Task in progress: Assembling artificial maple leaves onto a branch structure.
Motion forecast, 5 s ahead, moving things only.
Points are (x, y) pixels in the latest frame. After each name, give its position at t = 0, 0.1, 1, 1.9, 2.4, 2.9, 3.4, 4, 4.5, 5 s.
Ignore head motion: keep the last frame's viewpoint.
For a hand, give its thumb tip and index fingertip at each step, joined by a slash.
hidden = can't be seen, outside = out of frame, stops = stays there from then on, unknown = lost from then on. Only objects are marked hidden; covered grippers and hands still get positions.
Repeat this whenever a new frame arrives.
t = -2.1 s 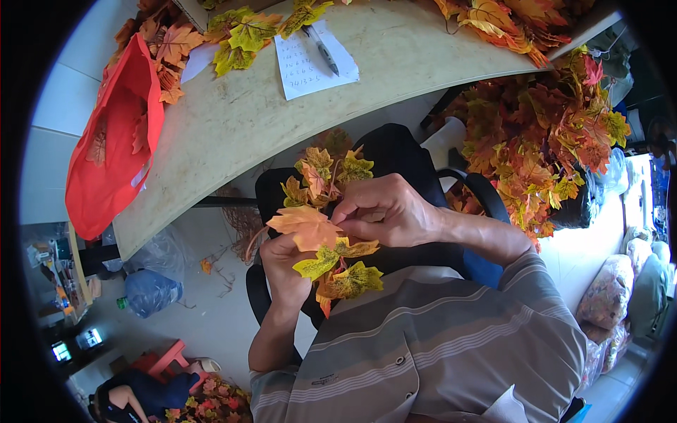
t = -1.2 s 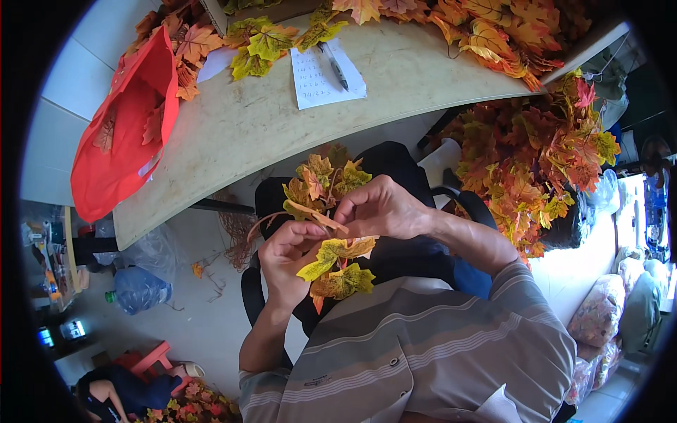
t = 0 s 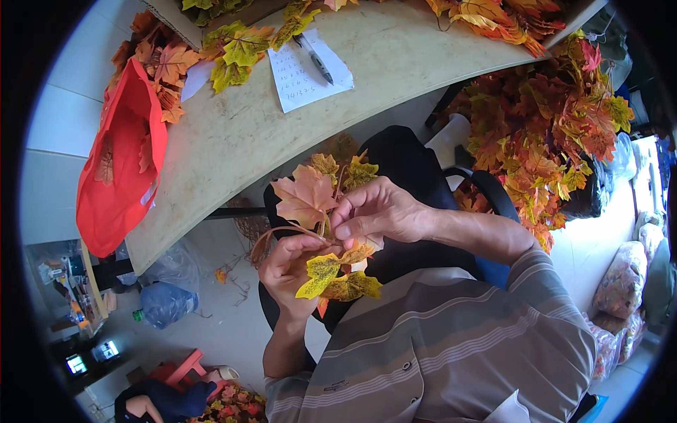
left hand: (333, 257)/(313, 243) (333, 256)/(314, 241) (335, 251)/(325, 237) (333, 249)/(325, 240) (342, 250)/(335, 241) (344, 245)/(340, 231) (336, 249)/(342, 239) (343, 248)/(346, 233) (311, 223)/(313, 209) (315, 228)/(311, 210)
right hand: (342, 231)/(336, 232) (342, 233)/(336, 234) (347, 237)/(341, 232) (347, 239)/(342, 233) (356, 241)/(352, 235) (359, 229)/(356, 227) (360, 229)/(353, 226) (364, 225)/(356, 221) (358, 223)/(349, 224) (348, 225)/(338, 219)

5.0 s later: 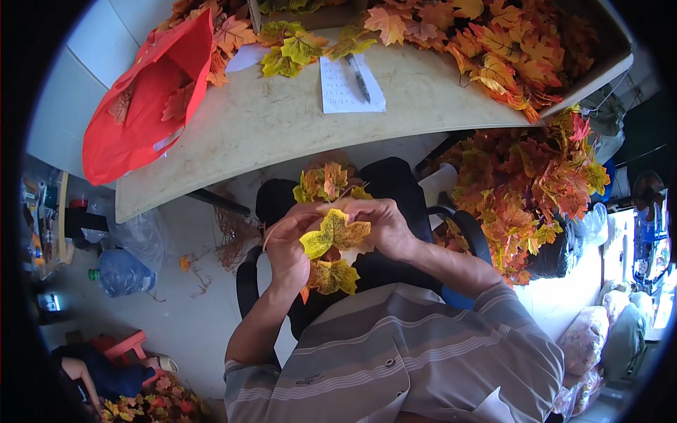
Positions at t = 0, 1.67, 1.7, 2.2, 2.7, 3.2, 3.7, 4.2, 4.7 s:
left hand: (320, 222)/(319, 205) (308, 221)/(303, 207) (308, 218)/(304, 206) (305, 214)/(306, 209) (313, 215)/(314, 211) (310, 206)/(312, 202) (314, 205)/(314, 204) (310, 204)/(312, 203) (307, 207)/(306, 206)
right hand: (347, 228)/(341, 220) (336, 230)/(334, 224) (336, 233)/(334, 225) (354, 215)/(349, 204) (344, 249)/(340, 236) (327, 225)/(325, 214) (299, 116)/(299, 106) (295, 17)/(300, 14) (300, 35)/(305, 30)

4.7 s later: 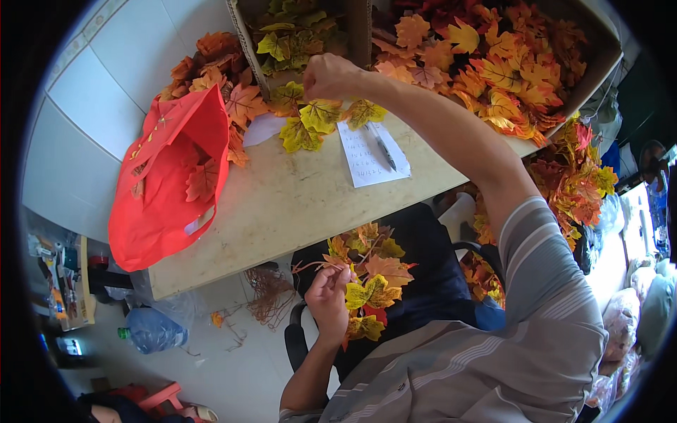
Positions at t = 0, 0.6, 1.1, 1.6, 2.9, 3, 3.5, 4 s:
artificial branch with maple leaves: (365, 277) (366, 274) (367, 278) (356, 301) (364, 282) (362, 283) (363, 283) (353, 284)
salmon-orange maple leaf sprig: hidden hidden hidden hidden (210, 169) (219, 172) (211, 189) (290, 172)
left hand: (346, 272)/(344, 270) (346, 270)/(346, 267) (351, 271)/(350, 267) (339, 274)/(338, 264) (362, 272)/(361, 269) (369, 274)/(364, 270) (367, 274)/(363, 271) (405, 297)/(402, 292)
right hand: (308, 98)/(311, 91) (302, 97)/(303, 91) (210, 182)/(210, 179) (191, 175)/(189, 168) (210, 135)/(219, 129) (210, 141)/(218, 133) (204, 147)/(200, 149) (340, 176)/(328, 163)

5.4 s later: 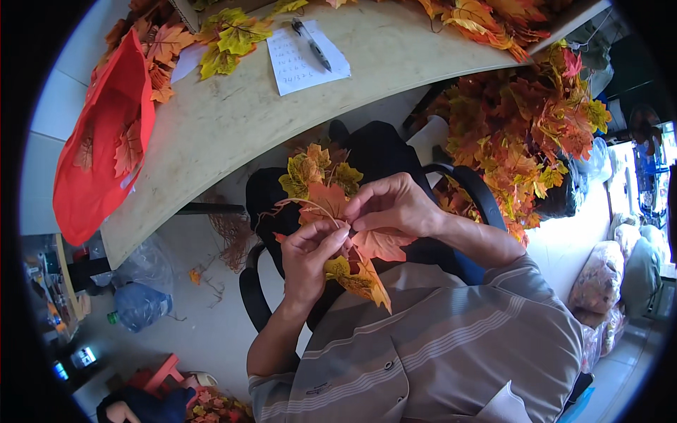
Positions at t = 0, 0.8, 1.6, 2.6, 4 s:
salmon-orange maple leaf sprig: (353, 224) (347, 217) (348, 217) (343, 209) (343, 208)
left hand: (341, 232)/(345, 228) (343, 233)/(349, 232) (342, 233)/(349, 231) (343, 232)/(344, 228) (332, 224)/(336, 214)

